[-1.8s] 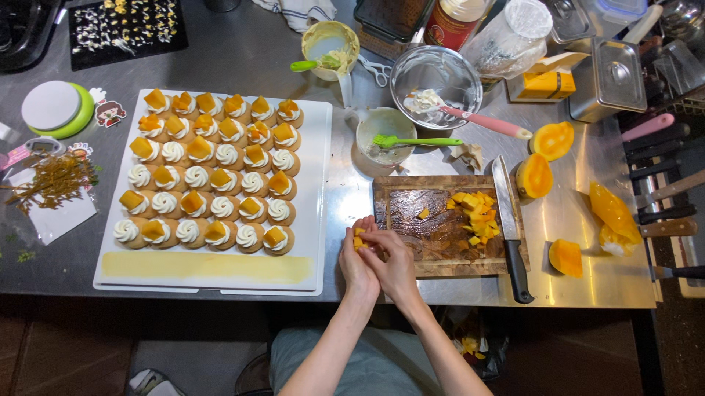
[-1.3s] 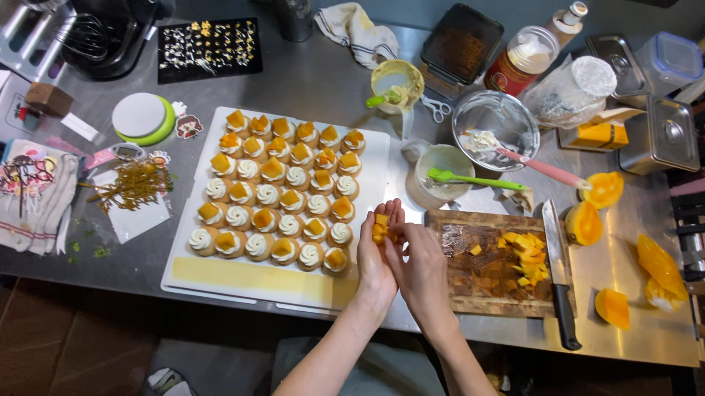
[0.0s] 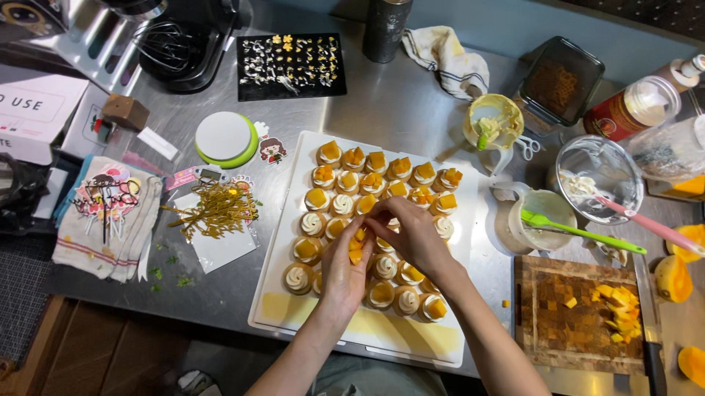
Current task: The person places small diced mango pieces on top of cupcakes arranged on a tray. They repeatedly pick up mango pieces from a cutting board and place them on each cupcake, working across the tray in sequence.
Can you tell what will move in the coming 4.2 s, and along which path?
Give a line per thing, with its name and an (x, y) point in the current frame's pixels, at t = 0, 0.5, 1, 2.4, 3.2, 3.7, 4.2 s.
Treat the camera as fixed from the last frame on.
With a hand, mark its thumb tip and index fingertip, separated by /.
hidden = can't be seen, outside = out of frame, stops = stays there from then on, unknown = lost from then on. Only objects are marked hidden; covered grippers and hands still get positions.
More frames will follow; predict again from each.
handful of diced mango: (356, 247) (295, 238) (301, 235) (300, 233) (318, 229) (335, 235) (344, 236)
diced mango piece: hidden hidden hidden (355, 196) (346, 198) (340, 199) (340, 199)
left hand: (356, 221)/(358, 215) (283, 218)/(294, 208) (287, 215)/(301, 205) (284, 211)/(309, 200) (304, 209)/(322, 203) (334, 207)/(345, 207) (349, 214)/(353, 204)
right hand: (367, 223)/(371, 215) (352, 205)/(352, 198) (352, 206)/(351, 201) (345, 200)/(343, 191) (320, 223)/(315, 209) (346, 230)/(340, 221) (351, 222)/(348, 210)

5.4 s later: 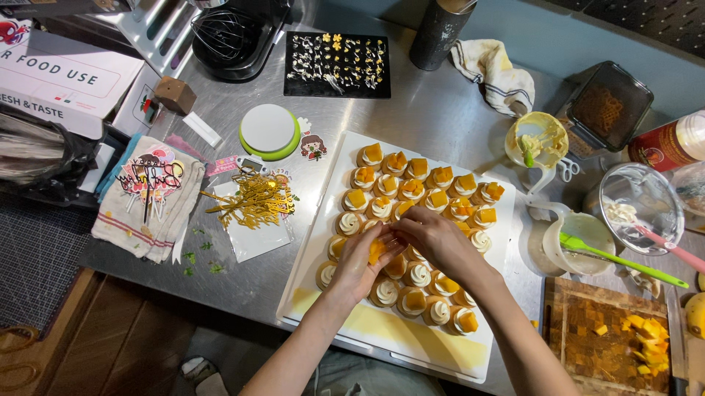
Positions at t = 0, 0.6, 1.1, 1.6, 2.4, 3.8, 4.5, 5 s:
handful of diced mango: (376, 251) (349, 242) (347, 241) (353, 235) (371, 243) (330, 232) (375, 233) (422, 263)
left hand: (381, 217)/(391, 221) (350, 214)/(361, 206) (347, 214)/(358, 206) (340, 210)/(363, 203) (374, 215)/(381, 212) (310, 223)/(333, 204) (371, 215)/(385, 207) (423, 244)/(436, 246)
right hand: (403, 236)/(395, 236) (391, 209)/(391, 205) (393, 208)/(394, 207) (376, 222)/(372, 216) (380, 236)/(378, 224) (384, 217)/(382, 214) (387, 239)/(383, 223) (439, 266)/(434, 256)

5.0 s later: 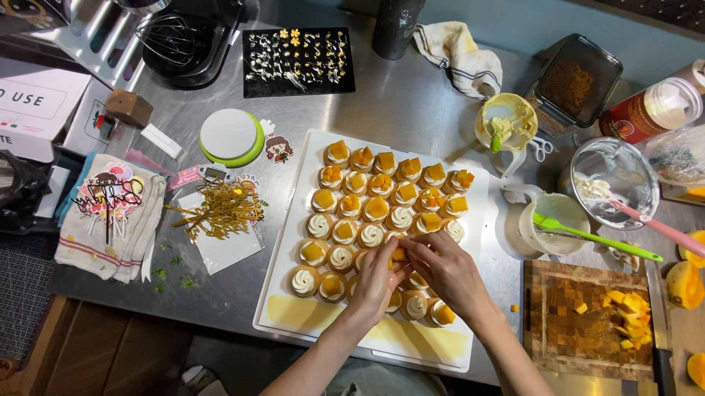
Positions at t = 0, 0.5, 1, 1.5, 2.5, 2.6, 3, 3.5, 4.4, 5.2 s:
handful of diced mango: (395, 256) (395, 224) (385, 220) (356, 216) (367, 222) (371, 227) hidden hidden (365, 236) (385, 241)
left hand: (394, 237)/(409, 237) (390, 204)/(404, 209) (384, 196)/(399, 201) (350, 193)/(372, 192) (355, 201)/(379, 199) (363, 205)/(386, 205) (409, 235)/(414, 232) (401, 222)/(408, 218) (358, 209)/(379, 207) (374, 209)/(407, 220)
right hand: (410, 258)/(404, 249) (411, 218)/(406, 210) (409, 209)/(405, 200) (409, 211)/(405, 202) (382, 224)/(377, 210) (383, 230)/(380, 217) (412, 242)/(418, 236) (408, 238)/(412, 229) (409, 217)/(408, 212) (392, 251)/(390, 237)

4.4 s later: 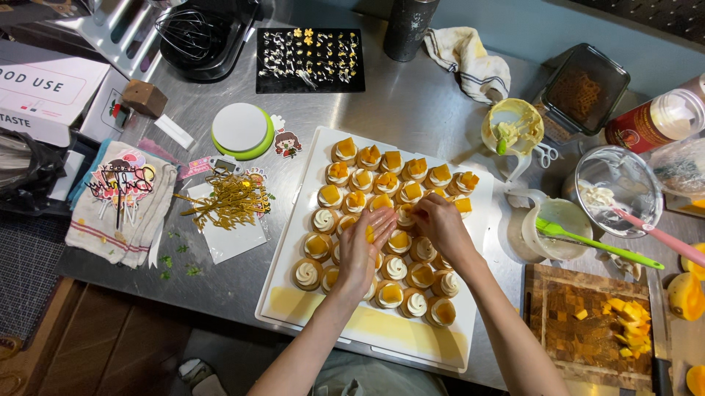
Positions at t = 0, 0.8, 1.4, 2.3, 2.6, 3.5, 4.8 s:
handful of diced mango: (370, 234) (389, 239) (395, 245) hidden hidden hidden hidden
left hand: (364, 207)/(385, 206) (380, 208)/(411, 220) (395, 223)/(405, 225) (393, 223)/(413, 221) (399, 213)/(405, 208) (396, 216)/(401, 210) (399, 223)/(403, 219)
right hand: (414, 218)/(413, 213) (396, 249)/(394, 235) (408, 242)/(397, 233) (397, 247)/(394, 232) (405, 216)/(405, 204) (406, 218)/(405, 209) (415, 211)/(410, 212)

